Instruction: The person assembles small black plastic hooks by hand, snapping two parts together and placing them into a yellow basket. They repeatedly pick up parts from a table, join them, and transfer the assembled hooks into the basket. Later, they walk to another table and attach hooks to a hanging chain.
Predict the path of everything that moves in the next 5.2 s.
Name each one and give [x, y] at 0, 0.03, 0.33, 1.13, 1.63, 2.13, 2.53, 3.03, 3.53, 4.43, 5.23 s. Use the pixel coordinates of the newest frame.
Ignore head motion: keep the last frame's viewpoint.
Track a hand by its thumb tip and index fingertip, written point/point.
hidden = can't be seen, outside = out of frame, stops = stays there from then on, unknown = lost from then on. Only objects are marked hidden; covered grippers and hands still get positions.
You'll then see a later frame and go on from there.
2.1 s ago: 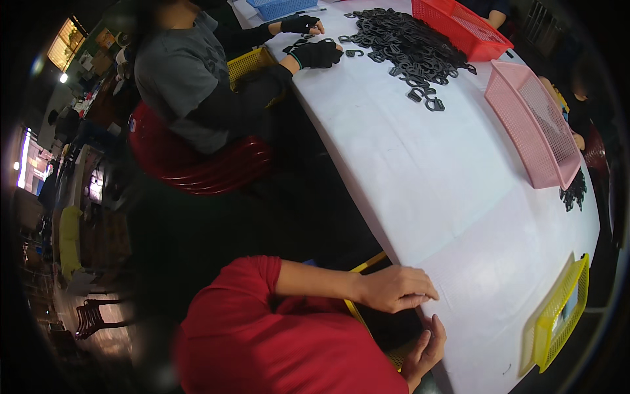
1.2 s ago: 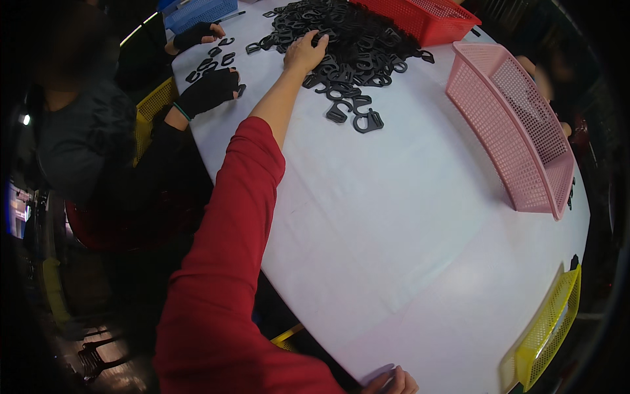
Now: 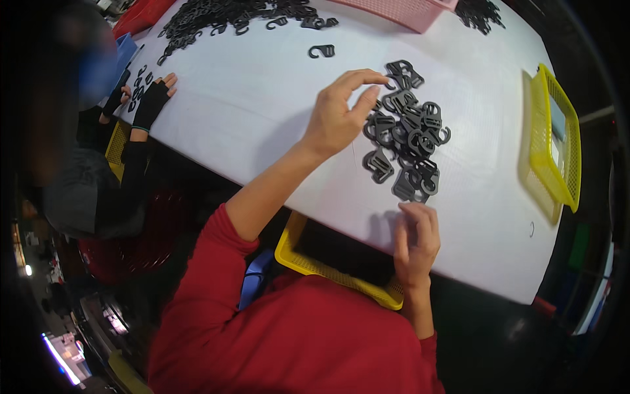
black plastic hook: [378, 165] [378, 165] [386, 167] [372, 203] [372, 203] [372, 203] [372, 203] [372, 203] [372, 203] hidden hidden
black plastic hook: hidden hidden [333, 128] [334, 135] [334, 138] [316, 163] [318, 162] [316, 162] [314, 163] hidden hidden
black plastic hook: [407, 185] [407, 185] [427, 186] [397, 190] [393, 195] [393, 195] [393, 195] [393, 195] [393, 195] hidden hidden
black plastic hook: hidden hidden [362, 112] [362, 112] [362, 112] [362, 112] [362, 112] [362, 112] [362, 112] [395, 227] hidden
left hand: [386, 94]/[394, 84] [378, 98]/[388, 89] [384, 174]/[391, 153] [350, 142]/[356, 127] [330, 152]/[334, 130] [300, 143]/[304, 135] [321, 162]/[325, 144] [343, 137]/[345, 127] [314, 126]/[325, 110] [372, 282]/[394, 268] [401, 185]/[412, 177]
right hand: [399, 220]/[402, 206] [406, 216]/[409, 202] [422, 200]/[431, 184] [398, 201]/[401, 190] [394, 149]/[394, 142] [381, 139]/[372, 127] [395, 140]/[379, 117] [414, 175]/[401, 151] [446, 225]/[436, 194] [435, 225]/[438, 204] [461, 198]/[468, 192]

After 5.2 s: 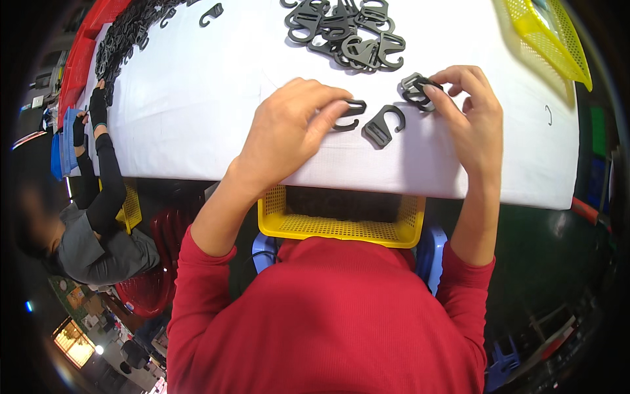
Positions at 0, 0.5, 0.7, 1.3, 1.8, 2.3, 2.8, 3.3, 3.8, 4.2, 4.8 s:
black plastic hook: [418, 91] [342, 99] [301, 115] [269, 154] [389, 127] [388, 132] [388, 132] [388, 132] [388, 132] [388, 132] hidden
black plastic hook: hidden [416, 92] [416, 92] [416, 92] [416, 92] [421, 90] [436, 112] [434, 110] [431, 107] [431, 107] hidden
left hand: [337, 105]/[347, 89] [313, 102]/[328, 76] [277, 116]/[282, 86] [254, 149]/[242, 120] [316, 122]/[323, 104] [394, 65]/[396, 40] [366, 71]/[370, 45] [279, 71]/[282, 58] [355, 62]/[355, 42] [334, 41]/[321, 43] [340, 174]/[337, 114]
right hand: [431, 89]/[437, 78] [360, 95]/[361, 71] [312, 109]/[309, 85] [264, 129]/[274, 131] [390, 142]/[397, 125] [425, 114]/[428, 90] [442, 114]/[450, 97] [385, 83]/[381, 60] [444, 67]/[443, 53] [442, 108]/[421, 86] [344, 178]/[348, 126]

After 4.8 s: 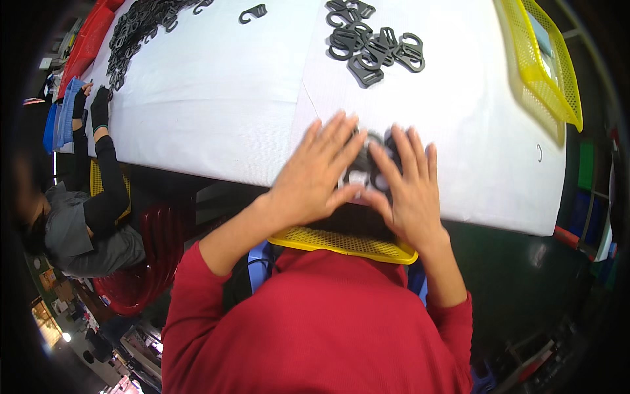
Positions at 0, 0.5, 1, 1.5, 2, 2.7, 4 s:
black plastic hook: hidden hidden hidden [391, 62] [400, 92] stops
left hand: [358, 190]/[365, 135] [363, 91]/[366, 57] [353, 93]/[353, 78] [335, 70]/[334, 52] [362, 64]/[368, 52] [330, 48]/[345, 37] [306, 203]/[312, 221]
right hand: [361, 194]/[372, 147] [404, 69]/[385, 50] [410, 100]/[405, 86] [406, 74]/[405, 64] [433, 61]/[431, 47] [377, 58]/[378, 40] [304, 166]/[302, 151]

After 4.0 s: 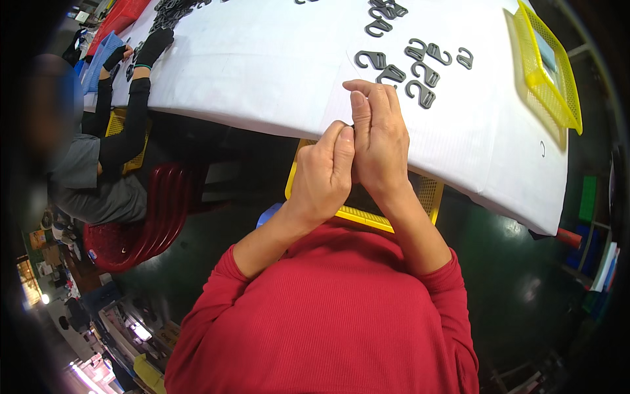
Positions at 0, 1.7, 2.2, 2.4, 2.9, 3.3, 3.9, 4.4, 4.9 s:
black plastic hook: hidden hidden hidden hidden [341, 138] [360, 153] [371, 147] [380, 141] [373, 161]
left hand: [348, 129]/[347, 156] [367, 146]/[367, 164] [414, 207]/[439, 193] [397, 215]/[422, 209] [334, 121]/[351, 131] [354, 129]/[360, 153] [362, 139]/[367, 155] [368, 136]/[374, 151] [368, 136]/[381, 162]
right hand: [353, 94]/[349, 90] [425, 85]/[421, 38] [328, 108]/[326, 101] [315, 144]/[313, 136] [352, 208]/[353, 202] [359, 171]/[378, 122] [369, 149]/[367, 134] [380, 149]/[378, 136] [388, 165]/[388, 143]

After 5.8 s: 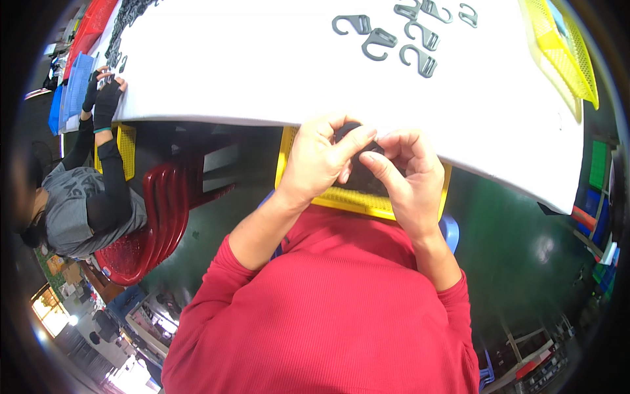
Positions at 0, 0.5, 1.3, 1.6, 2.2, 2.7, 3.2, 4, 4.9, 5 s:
yellow plastic basket: [362, 179] [362, 179] [362, 179] [362, 179] [362, 179] [362, 179] [364, 152] [295, 185] outside hidden
black plastic hook: [370, 148] [428, 104] [435, 103] [435, 103] [435, 103] hidden hidden hidden hidden hidden
left hand: [370, 130]/[372, 136] [358, 21]/[364, 10] outside outside [404, 15]/outside [383, 133]/[394, 100] [265, 120]/[273, 112] [223, 218]/[236, 206] [151, 3]/outside outside
right hand: [365, 156]/[379, 142] [441, 107]/[443, 98] [456, 95]/[456, 87] [459, 97]/[458, 88] [417, 25]/[433, 2] [388, 145]/[401, 99] [441, 168]/[449, 151] [378, 202]/[366, 173] unknown

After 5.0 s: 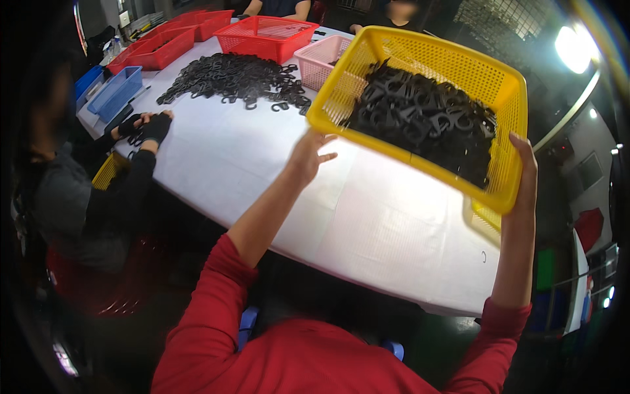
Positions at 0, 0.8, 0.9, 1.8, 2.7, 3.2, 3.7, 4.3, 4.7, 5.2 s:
yellow plastic basket: [421, 116] [427, 40] [423, 36] [437, 40] [433, 193] [437, 167] stops
bunch of black plastic hooks: hidden hidden hidden hidden [272, 87] [272, 87] [262, 88] [247, 110] [257, 113] [261, 113]
left hand: [319, 125]/[337, 124] [385, 176]/[385, 183] [385, 176]/[385, 182] [385, 178]/[385, 183] [287, 103]/[293, 107] [276, 109]/[277, 114] [262, 100]/[264, 102] [234, 108]/[219, 103] [237, 106]/[223, 102] [240, 105]/[226, 100]
right hand: [513, 133]/[497, 127] [440, 27]/[468, 32] [431, 25]/[462, 26] [452, 51]/[480, 33] [439, 148]/[446, 123] [289, 68]/[291, 63] [272, 68]/[277, 68] [252, 90]/[255, 91] [276, 68]/[286, 65] [272, 67]/[275, 60]

